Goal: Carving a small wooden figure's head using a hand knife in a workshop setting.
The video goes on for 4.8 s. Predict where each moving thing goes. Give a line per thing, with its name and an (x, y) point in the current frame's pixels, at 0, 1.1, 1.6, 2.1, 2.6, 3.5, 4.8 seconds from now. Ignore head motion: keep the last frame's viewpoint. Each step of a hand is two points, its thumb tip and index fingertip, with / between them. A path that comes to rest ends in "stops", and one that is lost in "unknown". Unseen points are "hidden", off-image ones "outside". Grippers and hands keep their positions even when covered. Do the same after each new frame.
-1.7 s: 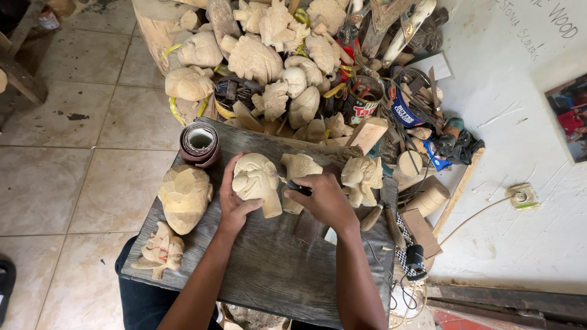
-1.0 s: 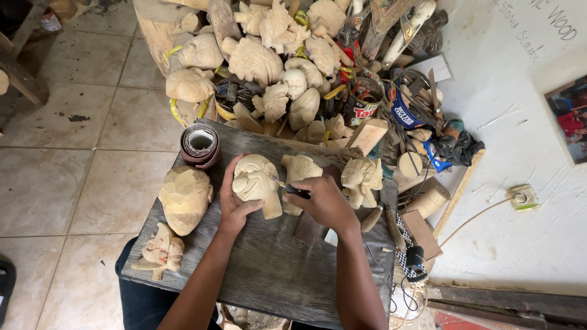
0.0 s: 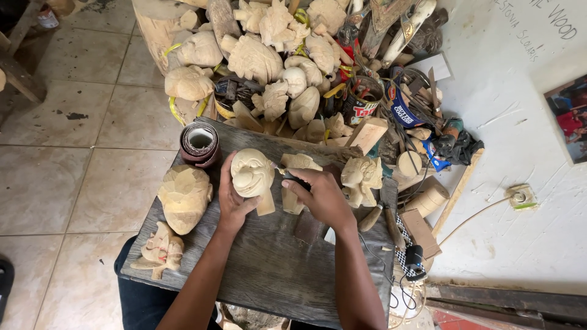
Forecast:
smooth pale carved wooden puppet head: (253, 176) (255, 172) (253, 170) (247, 166) (246, 164) (256, 166) (259, 168)
left hand: (262, 200)/(233, 153) (266, 195)/(236, 153) (266, 194)/(231, 154) (255, 191)/(226, 153) (261, 186)/(221, 151) (261, 185)/(232, 157) (255, 191)/(237, 159)
right hand: (287, 183)/(284, 171) (297, 196)/(286, 164) (307, 198)/(297, 168) (310, 193)/(298, 165) (308, 195)/(296, 167) (314, 198)/(296, 172) (319, 199)/(303, 174)

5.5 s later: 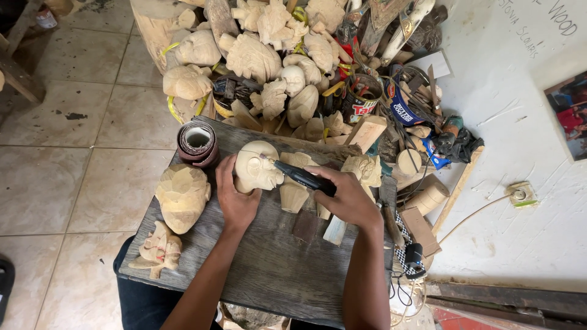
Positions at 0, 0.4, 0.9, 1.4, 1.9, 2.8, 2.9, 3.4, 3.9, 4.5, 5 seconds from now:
smooth pale carved wooden puppet head: (258, 166) (257, 166) (270, 173) stops
left hand: (252, 189)/(235, 157) (253, 189)/(235, 157) (264, 191)/(252, 156) (261, 192)/(250, 156) stops
right hand: (320, 196)/(301, 171) (320, 200)/(302, 179) (299, 179)/(289, 162) (306, 188)/(296, 168) (303, 187)/(294, 166) (306, 186)/(297, 165) (306, 188)/(296, 168) (309, 183)/(299, 159) (312, 187)/(300, 165) (309, 187)/(299, 165) (301, 194)/(290, 171)

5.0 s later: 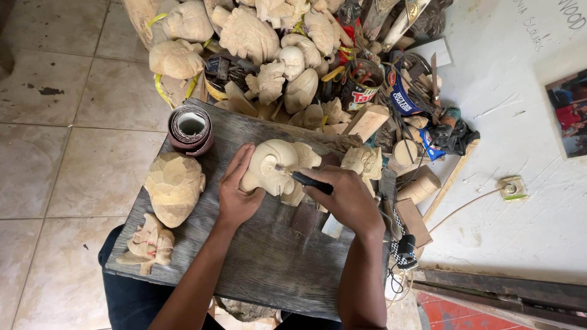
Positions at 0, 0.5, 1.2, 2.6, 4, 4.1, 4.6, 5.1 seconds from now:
right hand: (304, 189)/(293, 165) (307, 181)/(299, 157) (303, 186)/(299, 163) (299, 186)/(299, 165) (302, 200)/(295, 176) (300, 201)/(294, 177) (303, 198)/(296, 175) (302, 190)/(298, 164)

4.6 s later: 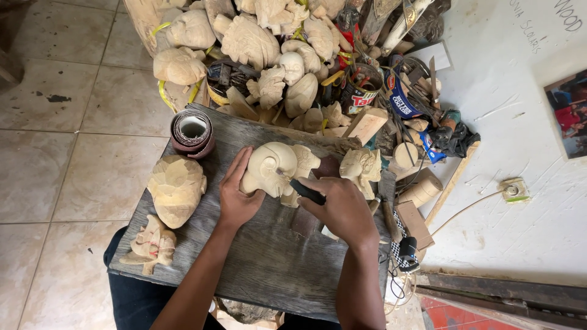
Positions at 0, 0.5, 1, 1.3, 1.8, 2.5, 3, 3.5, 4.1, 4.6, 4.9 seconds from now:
smooth pale carved wooden puppet head: (271, 169) (272, 169) (268, 166) (264, 163) (261, 160) (258, 155) stops
black pen-shaped rotary carving tool: (307, 192) (310, 184) (315, 186) (308, 186) (296, 180) (290, 181) (290, 181) (292, 180) (293, 179) (294, 181) (293, 185)
left hand: (258, 186)/(248, 149) (259, 186)/(249, 149) (258, 186)/(244, 149) (255, 186)/(240, 149) (260, 185)/(237, 148) (256, 182)/(231, 151) stops
right hand: (301, 199)/(295, 177) (301, 191)/(296, 166) (307, 195)/(300, 172) (299, 194)/(292, 170) (288, 187)/(289, 166) (279, 187)/(285, 167) (280, 188)/(284, 170) (283, 185)/(287, 167) (285, 183)/(287, 165) (287, 188)/(289, 171) (287, 190)/(287, 173)

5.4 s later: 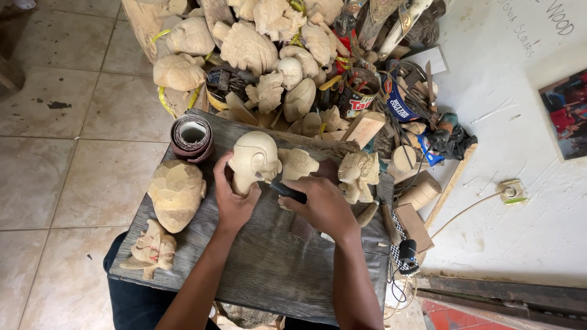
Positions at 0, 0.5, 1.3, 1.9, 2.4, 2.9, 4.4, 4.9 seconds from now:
smooth pale carved wooden puppet head: (254, 159) (256, 159) (262, 160) stops
left hand: (254, 182)/(228, 155) (255, 184)/(229, 153) (254, 181)/(245, 153) (253, 183)/(244, 156) (254, 182)/(245, 157) stops

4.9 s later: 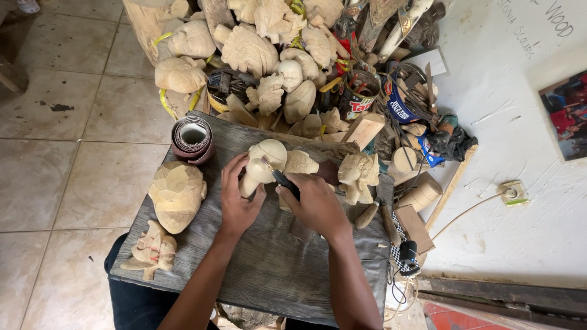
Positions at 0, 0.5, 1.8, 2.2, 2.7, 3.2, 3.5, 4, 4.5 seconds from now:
right hand: (279, 188)/(283, 184) (284, 184)/(285, 176) (280, 191)/(279, 187) (281, 185)/(281, 185) (278, 188)/(278, 185) (280, 189)/(281, 190) (279, 196)/(283, 201) (278, 197)/(276, 192) (281, 192)/(279, 181)

